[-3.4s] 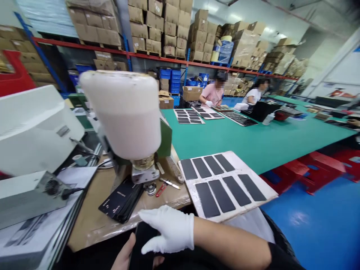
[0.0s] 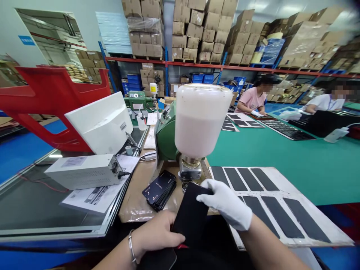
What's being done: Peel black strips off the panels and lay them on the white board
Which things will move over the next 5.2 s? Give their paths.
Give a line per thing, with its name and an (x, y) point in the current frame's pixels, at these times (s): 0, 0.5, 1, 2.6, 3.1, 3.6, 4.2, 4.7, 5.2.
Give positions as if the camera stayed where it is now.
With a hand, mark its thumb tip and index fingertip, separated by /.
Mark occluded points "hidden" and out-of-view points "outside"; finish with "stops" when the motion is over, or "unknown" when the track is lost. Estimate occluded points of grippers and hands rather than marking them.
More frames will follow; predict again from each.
black rectangular panel: (192, 212) (211, 191) (150, 206) (269, 188) (338, 215) (330, 223) stops
black rectangular panel: (157, 259) (172, 227) hidden (154, 227) (175, 227) (195, 227) (215, 201) (181, 192) (170, 205)
left hand: (182, 234)/(185, 233) (191, 187)/(189, 197) (129, 206)/(140, 203) (167, 206)/(182, 205) (189, 207)/(201, 210) (204, 200)/(202, 205) (198, 202)/(198, 200) (162, 198)/(168, 191) (161, 208)/(162, 198)
right hand: (197, 199)/(202, 196) (223, 187)/(219, 189) (168, 198)/(164, 196) (267, 187)/(257, 174) (323, 199)/(331, 195) (242, 200)/(235, 193) (230, 198)/(247, 231) (196, 192)/(205, 214) (199, 199)/(185, 198)

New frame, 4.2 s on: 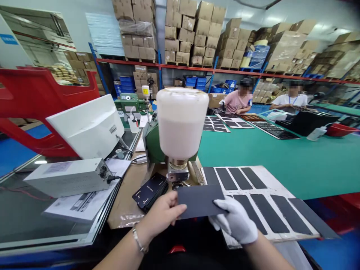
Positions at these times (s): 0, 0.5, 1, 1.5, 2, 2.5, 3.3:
black rectangular panel: (201, 202) (161, 195) (151, 207) (191, 213) (138, 240) (199, 196) (132, 213)
left hand: (185, 203)/(186, 201) (149, 201)/(155, 194) (148, 212)/(150, 202) (186, 189)/(191, 190) (147, 210)/(152, 207) (183, 197)/(180, 205) (121, 214)/(130, 205)
right hand: (216, 198)/(230, 229) (183, 193)/(190, 215) (185, 200)/(173, 200) (204, 187)/(191, 184) (150, 212)/(155, 207) (215, 193)/(214, 194) (161, 201)/(156, 200)

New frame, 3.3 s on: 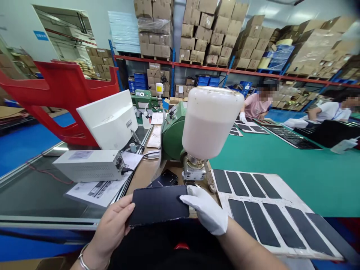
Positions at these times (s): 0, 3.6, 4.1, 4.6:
black rectangular panel: (332, 236) (332, 236) outside (256, 238)
black rectangular panel: (160, 205) (306, 180) outside (323, 241)
white board with rows of black panels: (267, 208) (264, 199) (287, 214) (258, 195)
left hand: (140, 204)/(148, 197) (248, 226)/(253, 225) (248, 198)/(250, 196) (222, 199)/(222, 196)

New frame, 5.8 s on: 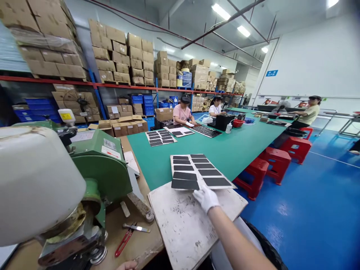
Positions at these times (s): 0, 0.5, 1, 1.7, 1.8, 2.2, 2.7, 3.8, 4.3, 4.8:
black rectangular panel: (185, 184) (212, 161) stops
black rectangular panel: (217, 181) (219, 153) stops
white board with rows of black panels: (198, 170) (203, 151) stops
black rectangular panel: outside outside outside outside outside outside (115, 260) outside outside outside

